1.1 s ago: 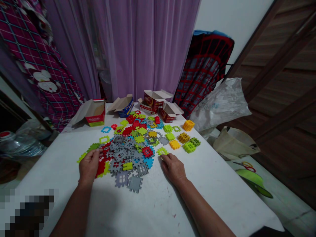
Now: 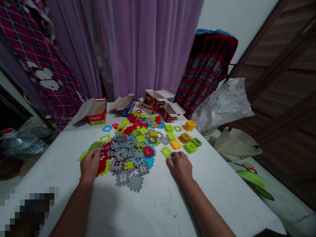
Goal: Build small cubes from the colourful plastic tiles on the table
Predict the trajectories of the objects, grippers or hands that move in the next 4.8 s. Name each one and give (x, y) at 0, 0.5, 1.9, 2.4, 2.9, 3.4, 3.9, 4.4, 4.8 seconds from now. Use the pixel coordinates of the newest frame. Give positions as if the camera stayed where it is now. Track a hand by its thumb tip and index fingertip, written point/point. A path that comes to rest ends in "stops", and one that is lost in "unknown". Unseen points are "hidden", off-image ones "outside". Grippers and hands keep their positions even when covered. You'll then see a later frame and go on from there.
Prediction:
lime green window tile: (166, 152) (166, 152) (190, 146) stops
solid lime green tile: hidden hidden hidden hidden (148, 134) (153, 143) (153, 143) (150, 149) (150, 149)
right hand: (169, 158)/(172, 156) (169, 158)/(172, 155) (196, 149)/(198, 150) (149, 142)/(149, 139) (153, 131)/(151, 135) (160, 144)/(159, 146) (155, 147)/(155, 143) (158, 146)/(159, 143) (157, 135)/(156, 135)

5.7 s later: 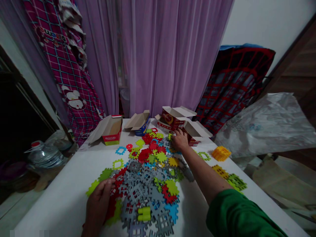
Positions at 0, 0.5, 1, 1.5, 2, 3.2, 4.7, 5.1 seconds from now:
lime green window tile: (170, 137) (169, 157) (165, 163) (165, 163) (163, 162) (173, 166) (231, 188) (231, 188)
right hand: (173, 141)/(172, 139) (170, 161)/(168, 159) (173, 170)/(175, 170) (167, 170)/(171, 168) (171, 169)/(163, 157) (175, 173)/(179, 172) (237, 197)/(240, 195) (236, 197)/(242, 191)

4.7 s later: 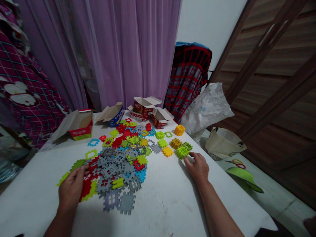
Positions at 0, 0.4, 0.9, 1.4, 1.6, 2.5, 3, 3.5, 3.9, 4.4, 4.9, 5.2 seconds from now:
lime green lattice tile: (108, 142) (108, 142) (108, 142) (108, 142) (108, 142) (108, 142) (108, 142) (108, 142) (101, 148) (143, 144) stops
right hand: (185, 155)/(188, 155) (184, 155)/(189, 151) (182, 155)/(186, 151) (184, 155)/(187, 151) (187, 156)/(187, 154) (150, 156)/(150, 157) (111, 146)/(113, 142) (113, 144)/(109, 141) (107, 148)/(103, 146) (144, 145)/(147, 145) (145, 151)/(147, 143) (143, 150)/(147, 147)

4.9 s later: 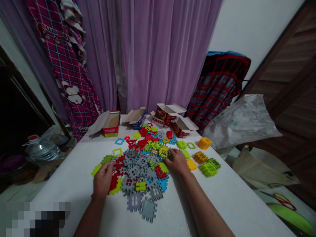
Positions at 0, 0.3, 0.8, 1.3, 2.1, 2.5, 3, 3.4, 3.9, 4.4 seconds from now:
lime green lattice tile: (164, 151) (164, 151) (186, 164) (209, 166) stops
right hand: (166, 158)/(168, 151) (164, 156)/(168, 154) (187, 169)/(191, 168) (212, 170)/(217, 173) (214, 171)/(219, 173) (212, 172)/(218, 172) (210, 171)/(217, 173) (214, 176)/(218, 175) (215, 178)/(212, 178) (217, 176)/(213, 169)

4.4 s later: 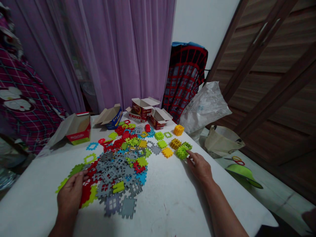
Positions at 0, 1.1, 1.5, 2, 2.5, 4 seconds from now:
right hand: (189, 158)/(186, 152) (179, 163)/(177, 162) (172, 163)/(170, 163) (140, 147)/(140, 140) (138, 144)/(139, 138) (152, 141)/(144, 136)

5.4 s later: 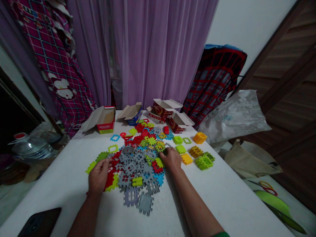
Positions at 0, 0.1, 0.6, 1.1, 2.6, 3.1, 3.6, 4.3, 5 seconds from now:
lime green open frame tile: (160, 147) (161, 147) (192, 172) (193, 168) (216, 162) (219, 165) (216, 167) stops
right hand: (161, 152)/(165, 152) (162, 152)/(166, 152) (195, 179)/(197, 178) (195, 175)/(198, 175) (212, 161)/(213, 159) (221, 171)/(222, 170) (219, 172)/(221, 171) (157, 145)/(158, 141) (148, 146)/(145, 142)

